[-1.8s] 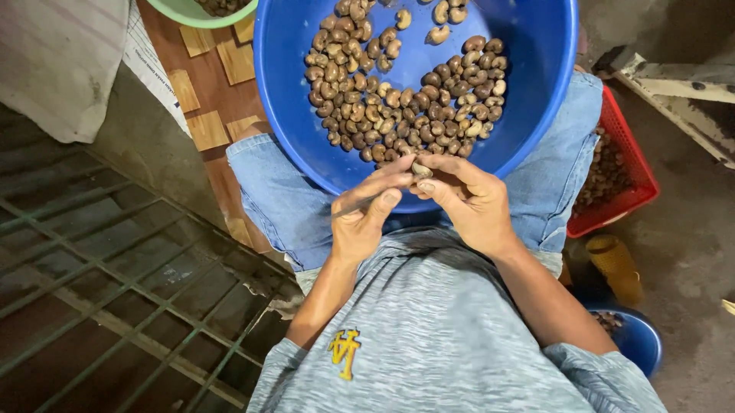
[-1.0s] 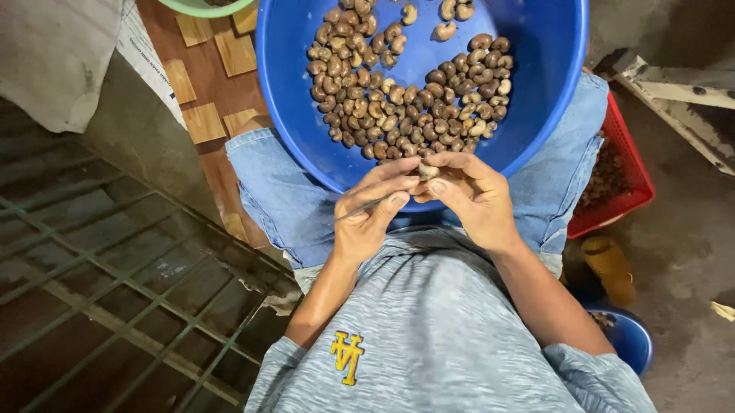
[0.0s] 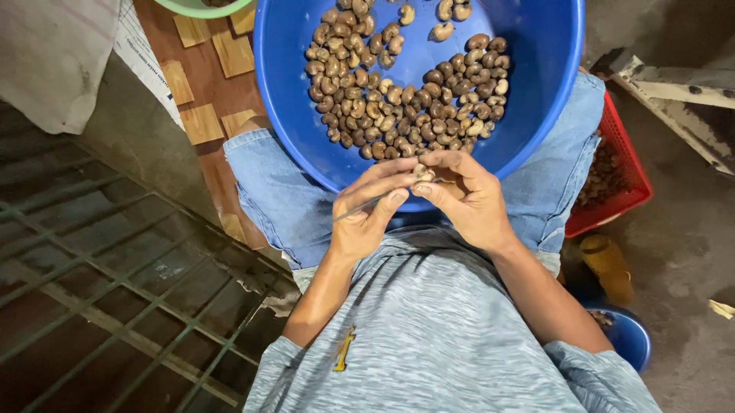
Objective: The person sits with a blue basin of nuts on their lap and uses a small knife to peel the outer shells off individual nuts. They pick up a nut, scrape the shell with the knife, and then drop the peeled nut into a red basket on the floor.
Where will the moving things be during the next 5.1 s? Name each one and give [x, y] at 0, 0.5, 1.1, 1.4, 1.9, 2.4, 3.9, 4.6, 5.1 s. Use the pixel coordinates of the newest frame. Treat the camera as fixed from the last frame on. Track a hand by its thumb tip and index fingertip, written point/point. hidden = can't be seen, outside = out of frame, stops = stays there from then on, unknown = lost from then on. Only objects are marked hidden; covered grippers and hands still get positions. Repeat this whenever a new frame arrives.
small metal knife: [369, 203] [366, 198] [356, 175] [343, 175] [323, 165] [318, 154] [357, 202] [353, 202] [362, 211]
pale cashew nut: [424, 173] [491, 168] hidden hidden hidden hidden hidden hidden hidden
brown cashew nut: hidden hidden hidden hidden hidden [398, 58] [410, 166] stops
left hand: [404, 189]/[414, 174] [403, 180]/[410, 167] [385, 165]/[390, 148] [372, 163]/[376, 145] [341, 149]/[352, 132] [343, 137]/[347, 119] [390, 183]/[398, 162] [381, 182]/[393, 159] [393, 191]/[406, 172]
right hand: [421, 187]/[426, 157] [487, 159]/[489, 144] [580, 332]/[583, 336] [618, 269]/[639, 270] [400, 64]/[395, 51] [387, 67]/[390, 45] [414, 173]/[416, 153] [410, 177]/[415, 150] [415, 174]/[416, 150]

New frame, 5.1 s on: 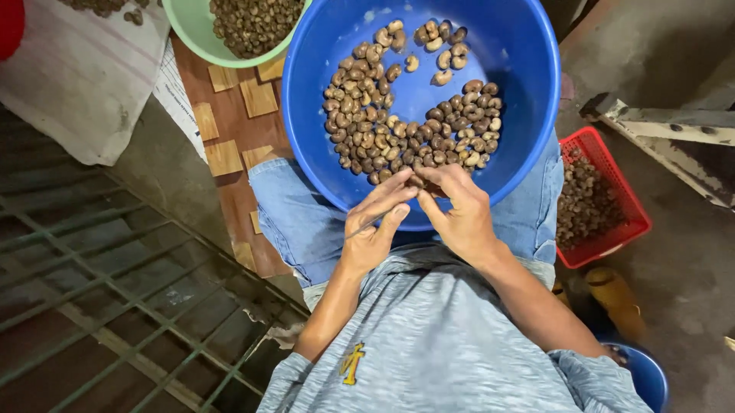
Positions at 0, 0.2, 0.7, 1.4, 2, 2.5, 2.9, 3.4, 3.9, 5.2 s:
left hand: [402, 204]/[413, 188] [397, 203]/[409, 186] [396, 200]/[403, 186] [397, 198]/[403, 182] [403, 204]/[414, 185] [400, 207]/[409, 188] [390, 203]/[402, 185] [392, 207]/[405, 190] [387, 206]/[398, 190] [396, 204]/[401, 189]
right hand: [421, 190]/[422, 168] [419, 190]/[420, 170] [411, 194]/[420, 179] [421, 186]/[416, 177] [430, 186]/[417, 156] [428, 188]/[416, 156] [425, 189]/[415, 161] [422, 192]/[425, 160] [414, 200]/[420, 165] [419, 197]/[435, 147]

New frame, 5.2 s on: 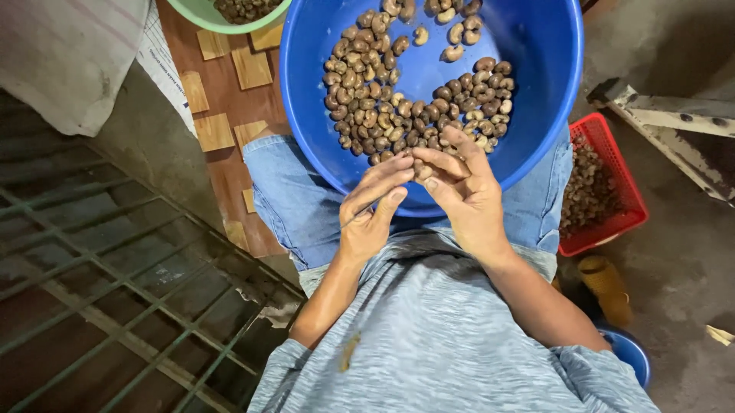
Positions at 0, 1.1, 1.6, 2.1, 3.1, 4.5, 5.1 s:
small metal knife: [370, 208] [371, 208] [365, 201] [367, 201] [350, 184] [320, 165] [354, 202]
brown cashew nut: hidden hidden hidden hidden hidden [378, 75] [404, 154]
left hand: [404, 189]/[411, 173] [400, 189]/[410, 171] [395, 185]/[402, 172] [397, 187]/[404, 174] [368, 169]/[379, 158] [332, 149]/[340, 133] [382, 177]/[391, 158]
right hand: [429, 182]/[449, 128] [428, 184]/[445, 134] [421, 185]/[446, 131] [441, 167]/[443, 127] [574, 330]/[590, 325] [378, 80]/[378, 67] [407, 166]/[409, 146]

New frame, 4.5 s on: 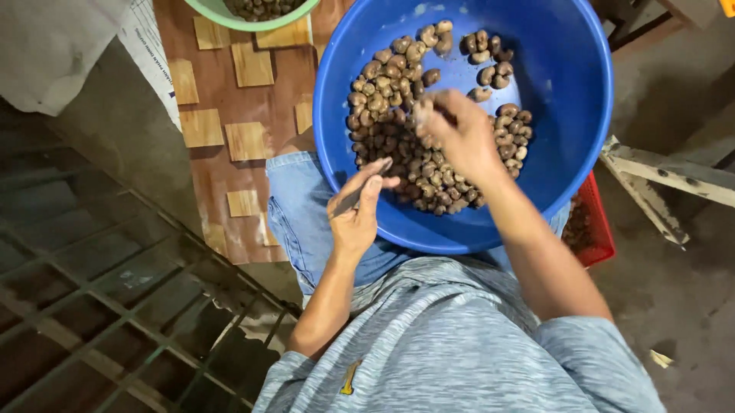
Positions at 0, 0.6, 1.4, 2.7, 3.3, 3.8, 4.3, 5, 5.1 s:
small metal knife: [358, 193] [401, 238] [414, 257] [407, 264] [405, 255] [403, 248] [407, 251] [397, 240] [398, 242]
brown cashew nut: [423, 110] [453, 194] [460, 205] stops
left hand: [374, 178]/[382, 163] [431, 215]/[443, 198] [441, 227]/[455, 211] [440, 241]/[454, 221] [439, 242]/[450, 223] [438, 235]/[448, 218] [437, 232]/[450, 217] [429, 229]/[440, 217] [430, 231]/[441, 218]
right hand: [423, 115]/[422, 102] [452, 206]/[455, 186] [465, 210]/[470, 196] [461, 219]/[461, 192] [455, 222]/[467, 196] [456, 220]/[468, 201] [459, 218]/[474, 205] stops

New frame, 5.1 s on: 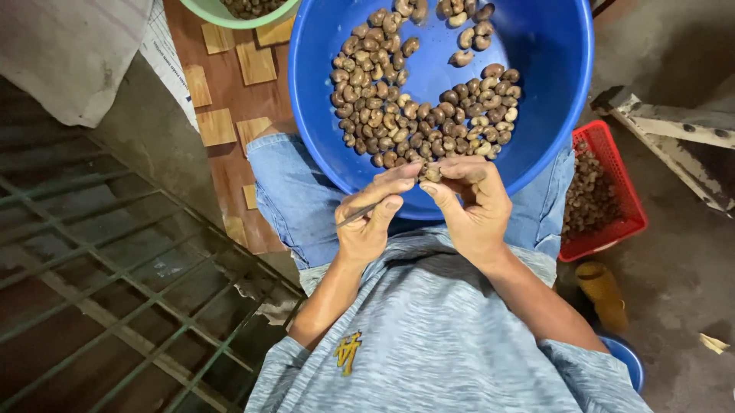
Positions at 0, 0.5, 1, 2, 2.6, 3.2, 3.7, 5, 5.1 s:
small metal knife: [367, 208] [368, 202] [369, 198] [373, 205] [370, 203] [369, 198] [361, 184] [369, 177] [368, 175]
left hand: [399, 195]/[411, 181] [399, 186]/[412, 175] [401, 181]/[413, 169] [403, 190]/[417, 176] [400, 186]/[414, 173] [398, 182]/[410, 174] [376, 172]/[393, 166] [392, 174]/[401, 155] [393, 174]/[401, 155]
right hand: [434, 183]/[450, 172] [432, 181]/[449, 172] [434, 178]/[450, 168] [430, 183]/[439, 164] [437, 174]/[454, 141] [435, 178]/[447, 150] [610, 263]/[610, 266] [459, 27]/[455, 3] [452, 38]/[455, 12]

